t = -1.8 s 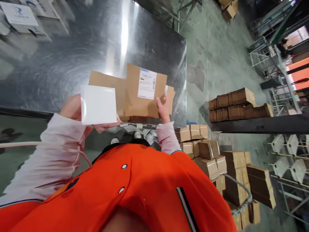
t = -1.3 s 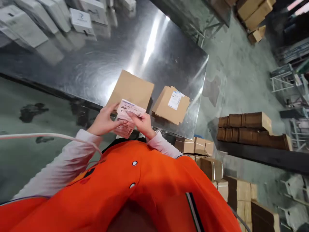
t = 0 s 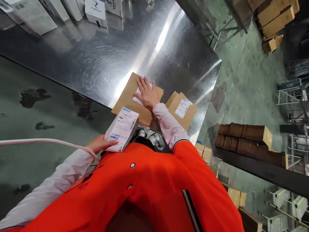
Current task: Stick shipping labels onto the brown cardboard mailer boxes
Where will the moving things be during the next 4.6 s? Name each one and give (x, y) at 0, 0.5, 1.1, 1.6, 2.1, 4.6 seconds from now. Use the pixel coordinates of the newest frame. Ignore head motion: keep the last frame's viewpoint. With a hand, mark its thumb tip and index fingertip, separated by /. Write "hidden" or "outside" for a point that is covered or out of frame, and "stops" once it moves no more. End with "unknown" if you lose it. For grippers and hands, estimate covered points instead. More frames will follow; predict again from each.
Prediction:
strip of white shipping labels: (122, 130) (131, 94) (145, 115) (141, 124) (134, 113) (127, 130)
flat brown cardboard mailer: (138, 100) (145, 105) (181, 113) (181, 113) (181, 113) hidden
left hand: (122, 140)/(118, 137) (128, 94)/(128, 92) (145, 126)/(138, 118) (143, 120)/(137, 121) (138, 116)/(136, 114) (132, 122)/(127, 122)
right hand: (136, 90)/(139, 79) (149, 111)/(156, 107) (145, 121)/(147, 115) (140, 114)/(140, 114) (147, 85)/(149, 85) (130, 124)/(131, 121)

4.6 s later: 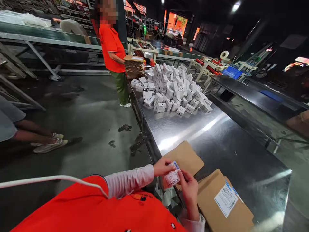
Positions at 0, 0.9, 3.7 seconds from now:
strip of white shipping labels: (171, 176) (175, 168) (177, 169)
left hand: (179, 171)/(173, 171) (175, 180)/(173, 176) (179, 177)/(177, 173)
right hand: (178, 171)/(176, 171) (191, 157)/(191, 158) (192, 153)/(193, 155)

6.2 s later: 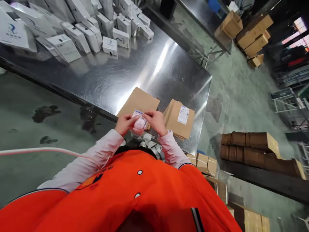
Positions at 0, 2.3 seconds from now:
left hand: (142, 117)/(135, 120) (137, 123)/(134, 121)
right hand: (142, 114)/(141, 115) (130, 121)/(132, 120)

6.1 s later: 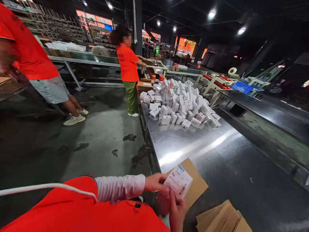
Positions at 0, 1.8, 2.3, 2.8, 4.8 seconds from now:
strip of white shipping labels: (176, 185) (167, 184) (174, 175) (180, 166) (174, 160)
flat brown cardboard mailer: (189, 184) (189, 184) (185, 171) outside outside
flat brown cardboard mailer: hidden hidden hidden (189, 176) (183, 172)
left hand: (171, 196)/(171, 192) (170, 191)/(164, 189) unknown
right hand: (170, 189)/(168, 189) (183, 169)/(190, 165) (184, 174)/(193, 179) outside (180, 175)/(186, 173)

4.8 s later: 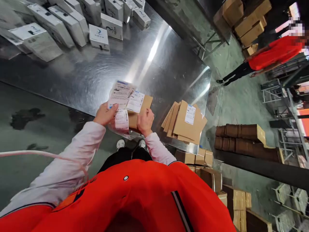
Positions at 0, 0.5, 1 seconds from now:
strip of white shipping labels: (120, 106) (122, 114) (126, 124)
flat brown cardboard mailer: (137, 111) (190, 113) (191, 122)
right hand: (136, 114)/(140, 107) (197, 121)/(196, 119) (130, 127)/(133, 123)

